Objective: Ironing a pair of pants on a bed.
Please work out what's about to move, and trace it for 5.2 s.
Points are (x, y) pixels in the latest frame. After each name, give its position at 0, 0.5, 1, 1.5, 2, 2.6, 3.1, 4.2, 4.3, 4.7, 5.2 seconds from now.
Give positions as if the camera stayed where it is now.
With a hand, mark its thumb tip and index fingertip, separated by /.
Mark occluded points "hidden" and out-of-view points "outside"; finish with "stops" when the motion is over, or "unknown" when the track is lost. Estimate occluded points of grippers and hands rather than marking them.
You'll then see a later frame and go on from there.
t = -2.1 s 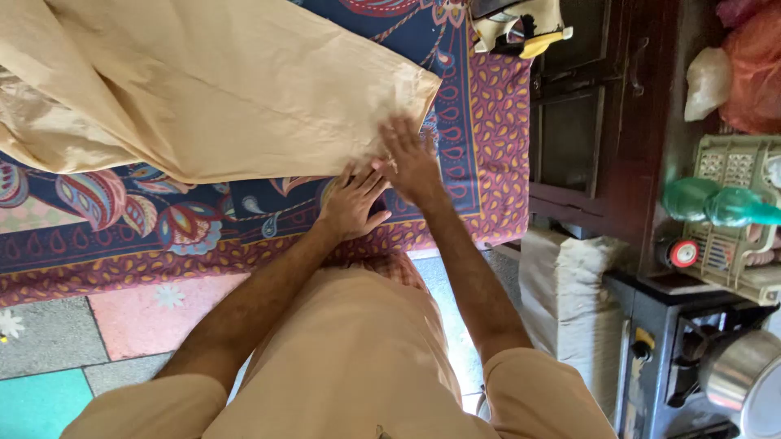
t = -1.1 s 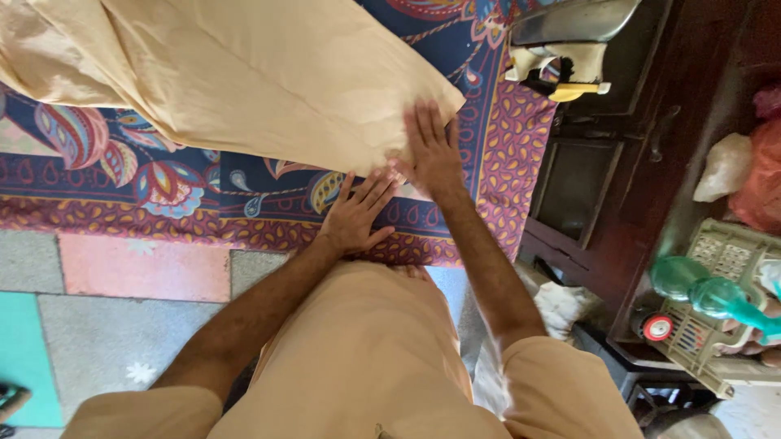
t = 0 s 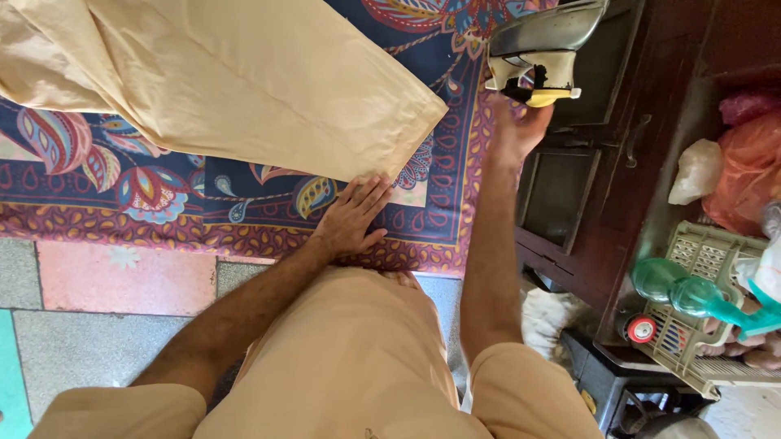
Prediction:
steel iron with yellow handle: (539, 55) (520, 79) (406, 171) (387, 180) (364, 185) (347, 188) (328, 183) (399, 155) (395, 147) (402, 123) (404, 104)
beige pants: (220, 76) (220, 76) (220, 76) (220, 76) (220, 76) (261, 79) (261, 62) outside stops
left hand: (386, 231)/(390, 188) (383, 228)/(388, 194) (332, 199)/(331, 183) (320, 194)/(314, 177) (302, 190)/(296, 180) (219, 134)/(214, 132) (244, 144)/(241, 145) (381, 103)/(401, 95) (392, 98)/(414, 83) (401, 70)/(424, 48) (411, 45)/(440, 20)
right hand: (498, 99)/(549, 85) (540, 57)/(532, 74) (392, 181)/(426, 176) (368, 189)/(405, 180) (341, 183)/(379, 179) (331, 179)/(369, 175) (311, 180)/(353, 180) (358, 161)/(395, 170) (353, 156)/(390, 162) (357, 131)/(393, 144) (358, 127)/(397, 133)

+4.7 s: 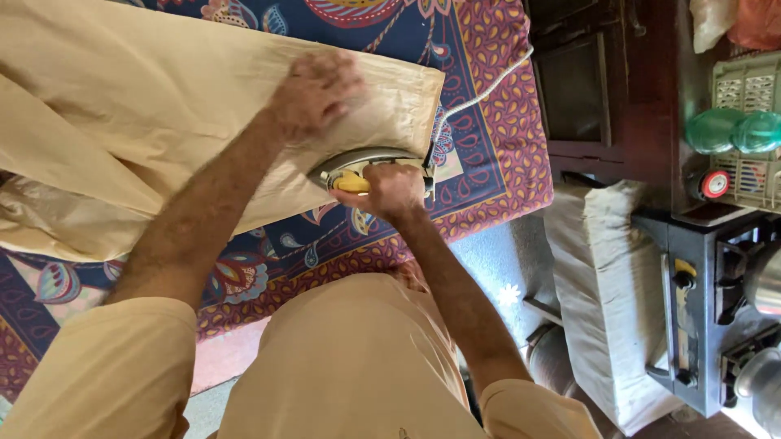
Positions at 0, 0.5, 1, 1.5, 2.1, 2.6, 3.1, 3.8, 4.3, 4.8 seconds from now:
steel iron with yellow handle: (366, 174) (361, 158) (356, 142) (356, 128) (358, 107) (359, 93) (366, 85) (370, 129) (395, 150) (401, 129)
beige pants: (159, 122) (159, 122) (149, 110) (147, 109) (142, 114) (148, 118) (163, 130) stops
left hand: (345, 106)/(356, 74) (344, 75)/(357, 38) (357, 55)/(348, 47) (352, 60)/(348, 47) (331, 62)/(327, 51) (304, 63)/(297, 49) (289, 55)/(287, 46) (358, 239)/(362, 220) (351, 245)/(352, 211) (352, 248)/(353, 217)
right hand: (333, 190)/(370, 183) (332, 185)/(369, 169) (324, 166)/(364, 155) (324, 153)/(361, 140) (322, 127)/(365, 121) (326, 111)/(368, 106) (334, 90)/(376, 88) (358, 111)/(369, 141) (399, 123)/(396, 137) (403, 95)/(397, 120)

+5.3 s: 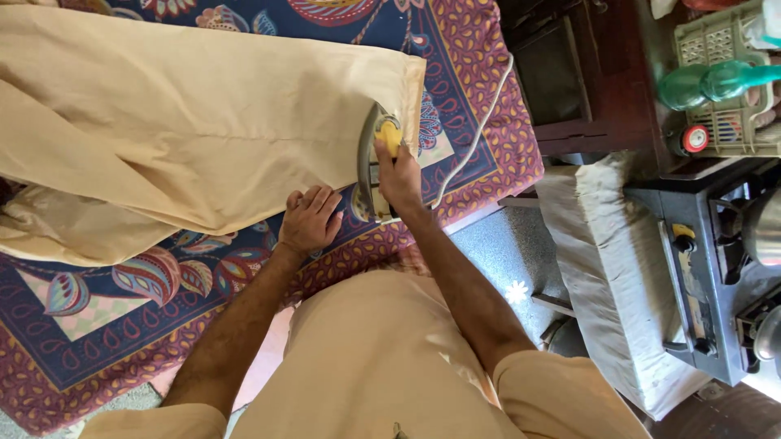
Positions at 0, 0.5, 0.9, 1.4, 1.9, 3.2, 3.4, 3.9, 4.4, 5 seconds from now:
steel iron with yellow handle: (381, 161) (412, 125) (423, 85) (416, 135) (415, 114) (413, 136) (413, 114) (416, 60) (415, 133) (378, 144)
left hand: (340, 215)/(337, 196) (339, 217)/(339, 184) (340, 218)/(340, 186) (338, 214)/(337, 181) (337, 210)/(337, 177) (338, 213)/(338, 177) (337, 214)/(337, 178) (334, 215)/(336, 178) (333, 214)/(334, 178) (312, 210)/(304, 189)
right hand: (376, 141)/(381, 155) (414, 97)/(414, 117) (427, 52)/(431, 62) (418, 108)/(417, 128) (418, 90)/(430, 104) (414, 117)/(426, 127) (416, 90)/(429, 99) (421, 29)/(434, 44) (417, 108)/(425, 121) (358, 139)/(382, 138)

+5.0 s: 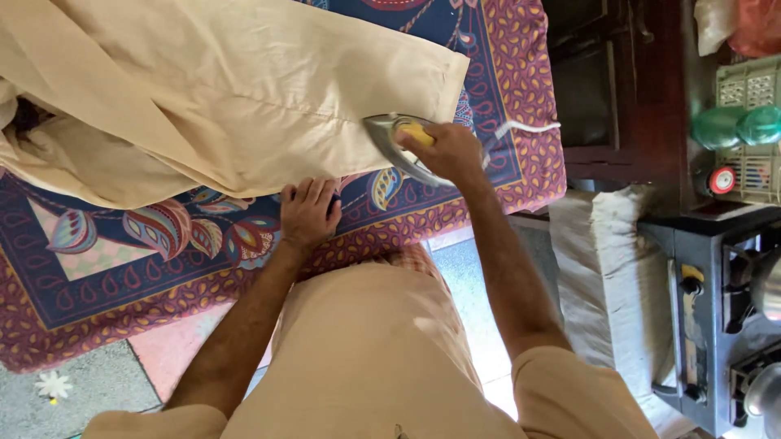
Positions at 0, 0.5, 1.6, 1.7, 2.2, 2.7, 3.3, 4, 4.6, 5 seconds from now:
steel iron with yellow handle: (415, 146) (364, 160) (364, 98) (362, 94) (365, 64) (366, 51) (375, 105) (401, 104) (397, 125) (399, 139)
beige pants: (195, 85) (195, 85) (158, 95) (157, 96) (160, 91) (185, 108) stops
left hand: (339, 203)/(334, 181) (293, 183)/(292, 168) (335, 47)/(330, 37) (336, 42)/(330, 38) (319, 42)/(308, 32) (293, 33)/(290, 22) (348, 216)/(354, 192) (347, 212)/(350, 183) stops
right hand: (398, 139)/(418, 142) (337, 187)/(369, 173) (330, 111)/(368, 105) (330, 108)/(369, 104) (333, 75)/(372, 71) (335, 47)/(374, 48) (362, 76)/(373, 115) (410, 68)/(404, 93) (401, 98)/(397, 117) (407, 110)/(401, 129)

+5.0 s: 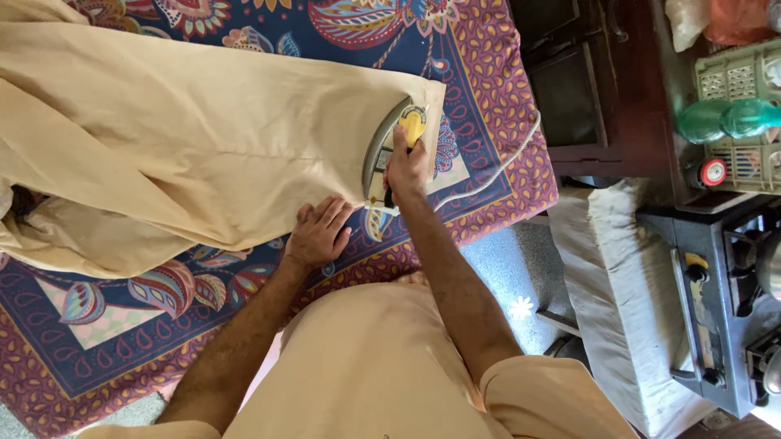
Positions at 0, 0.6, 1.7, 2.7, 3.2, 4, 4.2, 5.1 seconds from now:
steel iron with yellow handle: (393, 154) (403, 99) (446, 101) (406, 172) (365, 198) (346, 135) (342, 128) (319, 86)
beige pants: (177, 134) (177, 134) (177, 134) (177, 134) (177, 134) (155, 137) (184, 146) (184, 146)
left hand: (347, 229)/(348, 204) (348, 231)/(349, 204) (349, 230)/(349, 203) (321, 230)/(323, 216) (299, 189)/(300, 183) (295, 82)/(289, 68) (283, 106)/(283, 78) (249, 71)/(241, 69)
right hand: (399, 125)/(394, 143) (403, 65)/(404, 78) (452, 73)/(467, 77) (393, 188)/(412, 177) (348, 233)/(373, 202) (325, 170)/(360, 143) (320, 162)/(359, 136) (284, 96)/(327, 84)

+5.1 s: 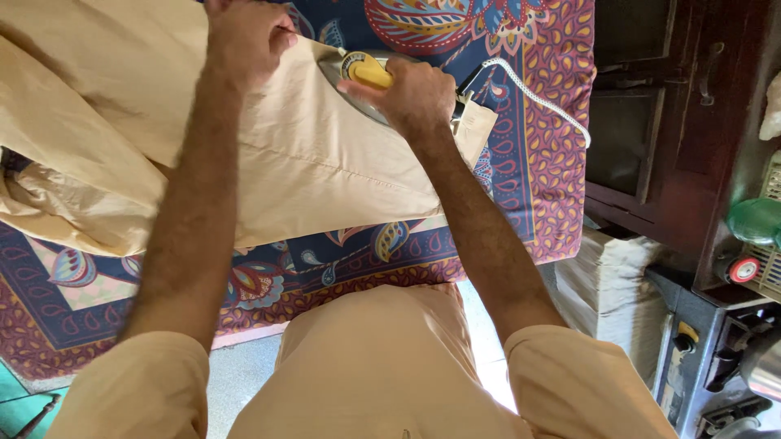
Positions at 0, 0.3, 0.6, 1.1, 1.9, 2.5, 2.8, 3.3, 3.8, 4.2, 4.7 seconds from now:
steel iron with yellow handle: (381, 85) (377, 83) (389, 111) (428, 136) (432, 153) (464, 125) (450, 155) (435, 195) (440, 180) (415, 218) (418, 161)
left hand: (299, 39)/(290, 35) (309, 103)/(304, 97) (386, 244)/(394, 217) (386, 246)/(395, 220) (384, 249)/(391, 222) (381, 248)/(388, 224) (382, 244)/(382, 225) (378, 235)/(383, 219) (373, 232)/(376, 222) (365, 234)/(368, 221) (372, 239)/(381, 216)
right hand: (339, 92)/(388, 81) (341, 67)/(385, 75) (371, 92)/(405, 119) (410, 127)/(440, 141) (436, 120)/(430, 151) (481, 84)/(468, 113) (461, 121)/(451, 147) (451, 165)/(437, 185) (446, 150)/(436, 171) (400, 211)/(422, 215) (394, 161)/(429, 149)

